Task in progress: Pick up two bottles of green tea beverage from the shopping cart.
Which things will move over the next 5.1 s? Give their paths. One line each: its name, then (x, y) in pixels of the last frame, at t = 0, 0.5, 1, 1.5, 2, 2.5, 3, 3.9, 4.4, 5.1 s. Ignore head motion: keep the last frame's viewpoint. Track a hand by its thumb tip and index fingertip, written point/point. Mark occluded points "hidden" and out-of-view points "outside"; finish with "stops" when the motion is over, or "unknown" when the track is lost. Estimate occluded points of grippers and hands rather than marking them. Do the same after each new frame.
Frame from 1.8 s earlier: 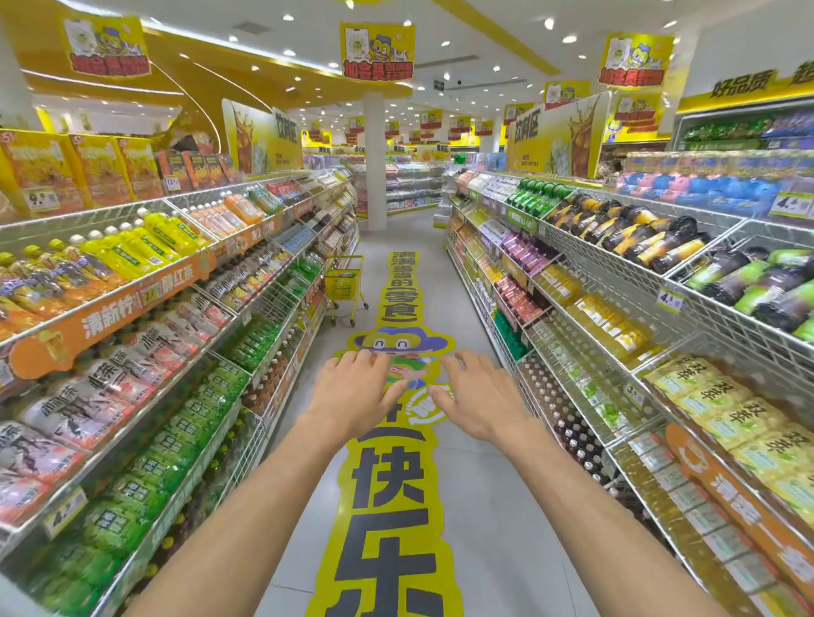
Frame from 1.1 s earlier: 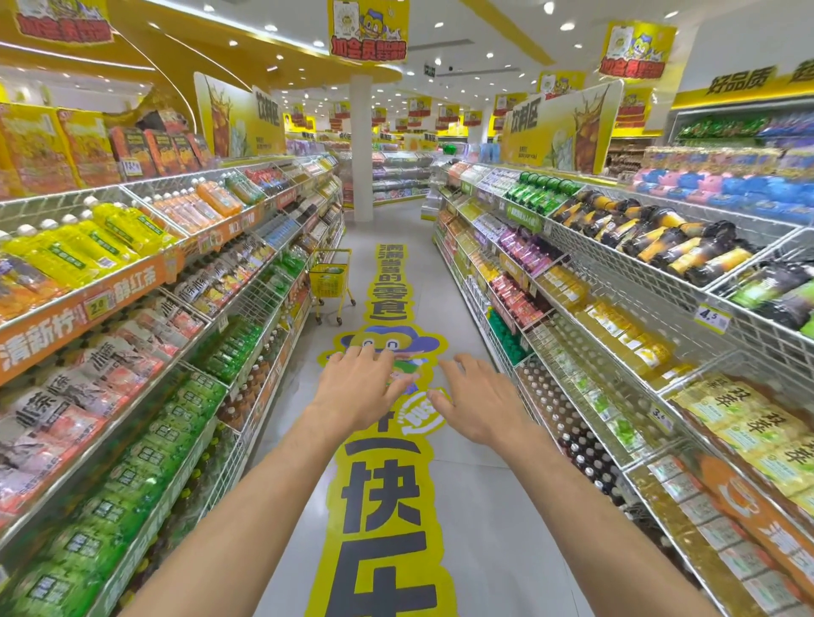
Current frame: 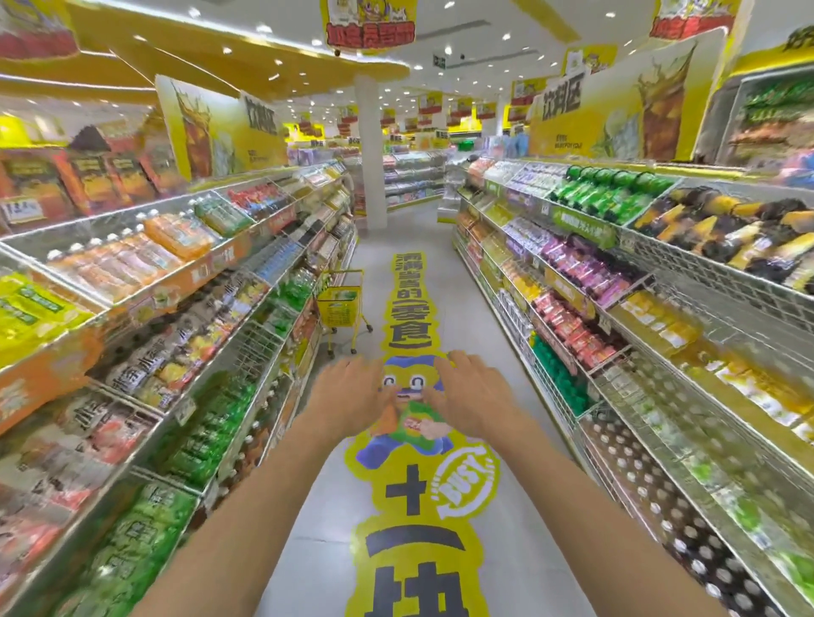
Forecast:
left hand: (397, 387)/(373, 378) (402, 321)/(386, 316) (384, 268)/(374, 263) (382, 256)/(374, 255) (400, 229)/(392, 228) (406, 229)/(398, 230) (395, 210)/(387, 213) (393, 206)/(385, 207) (371, 207)/(364, 209) (335, 220)/(328, 225)
right hand: (424, 388)/(439, 369) (422, 326)/(430, 316) (397, 275)/(405, 267) (396, 256)/(402, 251) (407, 236)/(412, 233) (413, 233)/(417, 229) (402, 213)/(407, 211) (400, 206)/(402, 205) (378, 207)/(378, 206) (338, 222)/(335, 223)

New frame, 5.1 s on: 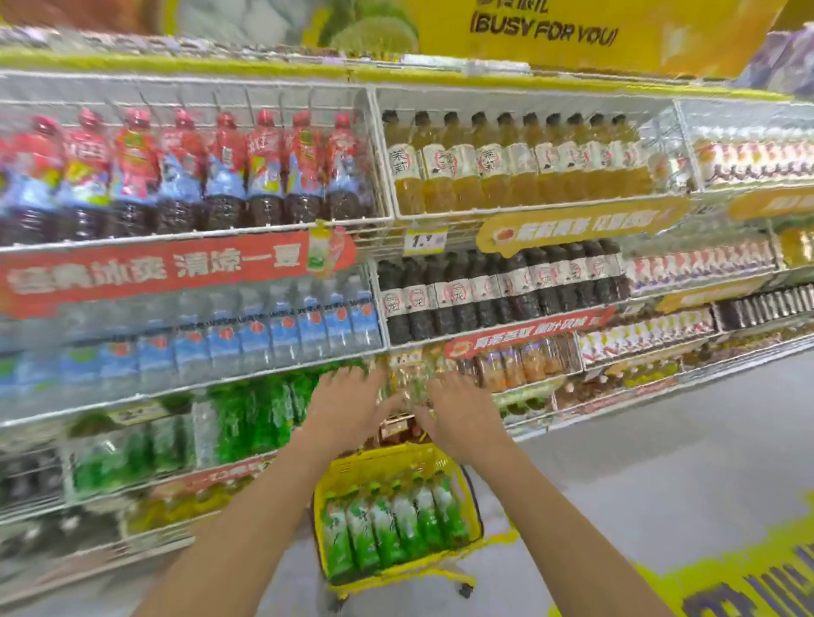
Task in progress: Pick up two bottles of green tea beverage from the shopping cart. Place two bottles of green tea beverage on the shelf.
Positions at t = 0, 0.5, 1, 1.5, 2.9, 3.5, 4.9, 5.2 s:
green tea bottle: (361, 530) (361, 530) (361, 530) (361, 530) (368, 488) (336, 460) hidden outside
green tea bottle: (407, 522) (407, 522) (407, 522) (407, 522) (400, 488) (373, 445) outside outside
left hand: (398, 393)/(375, 377) (377, 410)/(348, 394) (373, 483)/(351, 472) (373, 507)/(356, 508) (378, 488)/(359, 474) (344, 460)/(314, 434) unknown
right hand: (414, 405)/(433, 386) (397, 405)/(402, 386) (408, 477)/(418, 469) (404, 508)/(414, 499) (391, 492)/(412, 475) (362, 443)/(372, 424) outside outside

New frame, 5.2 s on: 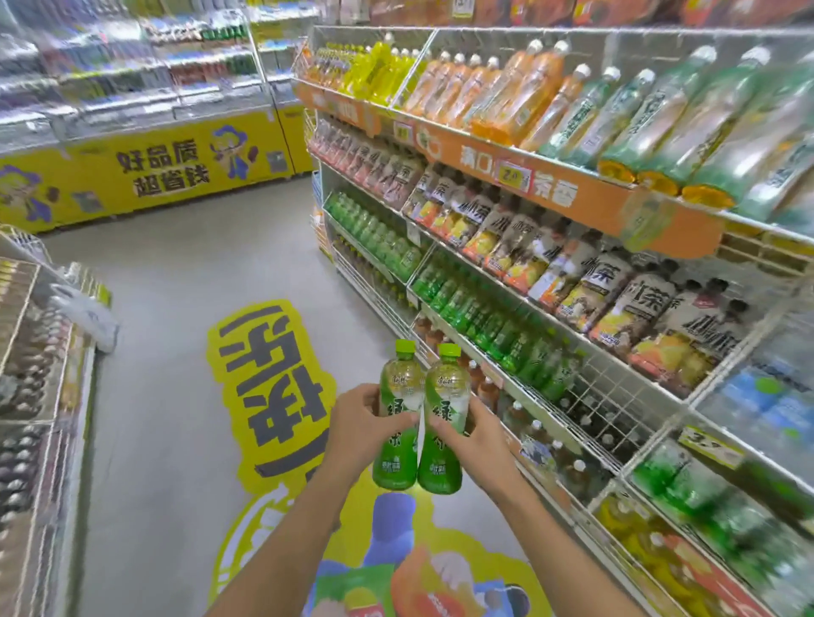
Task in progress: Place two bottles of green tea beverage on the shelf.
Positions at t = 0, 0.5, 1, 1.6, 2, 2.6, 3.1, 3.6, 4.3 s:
green tea bottle: (399, 415) (525, 362) (530, 344) (533, 380) (556, 375) (572, 381) (574, 385) (575, 384) hidden
green tea bottle: (444, 419) (558, 383) (555, 365) (551, 396) (576, 392) (591, 397) (594, 400) (595, 400) hidden
left hand: (419, 417)/(403, 401) (539, 371)/(529, 359) (539, 351)/(531, 342) (542, 386)/(536, 374) (567, 382)/(555, 372) (581, 385)/(567, 379) (587, 390)/(567, 380) (583, 386)/(569, 382) (542, 363)/(552, 348)
right hand: (433, 421)/(441, 403) (546, 377)/(563, 373) (546, 357)/(563, 358) (544, 387)/(561, 389) (566, 385)/(585, 388) (581, 393)/(597, 392) (587, 394)/(596, 396) (593, 392)/(599, 400) (552, 368)/(583, 365)

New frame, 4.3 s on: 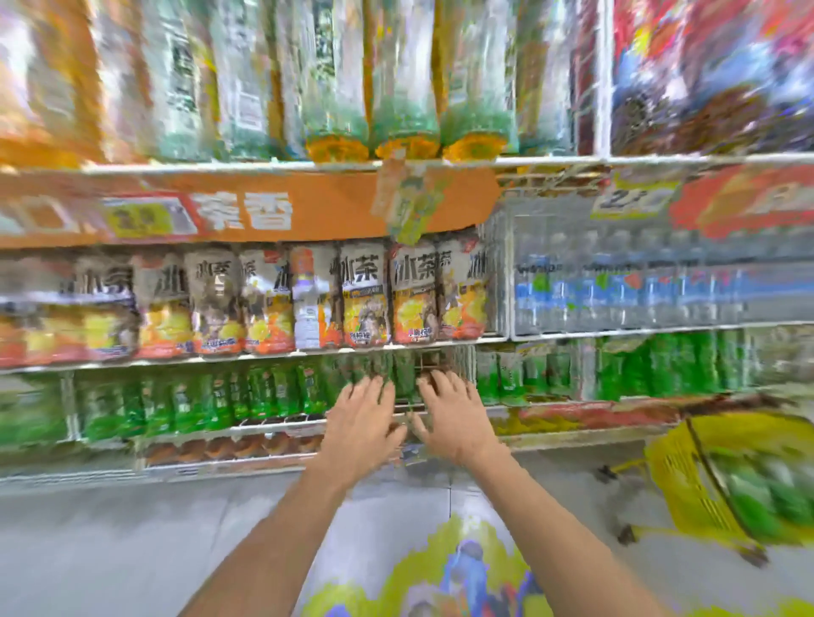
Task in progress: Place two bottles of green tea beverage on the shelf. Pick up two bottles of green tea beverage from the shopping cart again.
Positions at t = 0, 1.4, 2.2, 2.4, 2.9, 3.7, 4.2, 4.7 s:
green tea bottle: hidden hidden (717, 487) (717, 487) (717, 487) (716, 483) outside outside
green tea bottle: hidden hidden (742, 496) (742, 496) (742, 496) (737, 492) outside outside
left hand: (402, 423)/(384, 387) outside outside outside outside/(792, 482) (730, 491)/(713, 487) outside outside
right hand: (411, 414)/(424, 378) outside outside outside outside/(813, 485) (736, 492)/(742, 483) outside outside

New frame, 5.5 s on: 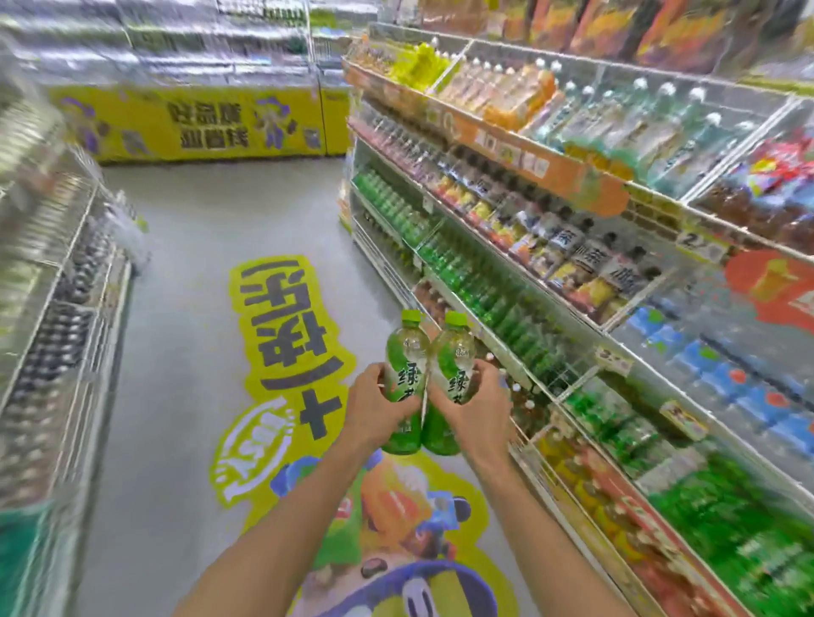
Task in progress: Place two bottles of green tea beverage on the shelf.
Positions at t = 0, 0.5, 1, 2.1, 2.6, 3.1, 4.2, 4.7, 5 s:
green tea bottle: (406, 382) (340, 332) (376, 256) (510, 319) (547, 342) (553, 358) (542, 346) stops
green tea bottle: (449, 383) (376, 328) (403, 261) (522, 339) (557, 357) (570, 372) stops
left hand: (421, 400)/(398, 386) (356, 340)/(344, 330) (384, 265)/(378, 255) (509, 324)/(514, 315) (546, 348)/(543, 341) (559, 364)/(548, 358) (545, 351)/(536, 346) stops
right hand: (428, 384)/(463, 367) (360, 332)/(385, 308) (391, 261)/(413, 249) (513, 330)/(535, 341) (548, 349)/(567, 358) (563, 365)/(583, 373) stops

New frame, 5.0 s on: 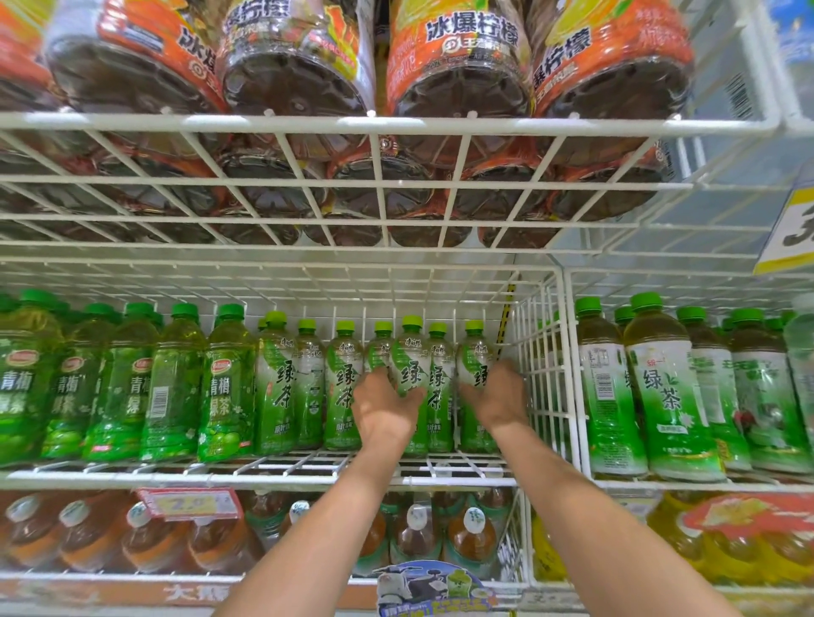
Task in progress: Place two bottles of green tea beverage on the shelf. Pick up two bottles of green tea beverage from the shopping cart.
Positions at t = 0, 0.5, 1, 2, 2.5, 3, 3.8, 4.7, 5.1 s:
green tea bottle: (476, 387) (483, 386) (486, 384) (486, 371) hidden hidden hidden hidden hidden
left hand: (422, 386)/(398, 394) (426, 386)/(404, 394) (431, 386)/(404, 384) (426, 388)/(390, 356) (589, 279)/(470, 187) unknown
right hand: (461, 386)/(488, 374) (468, 386)/(493, 380) (478, 387)/(498, 379) (462, 382)/(495, 349) (619, 311)/(600, 247) unknown

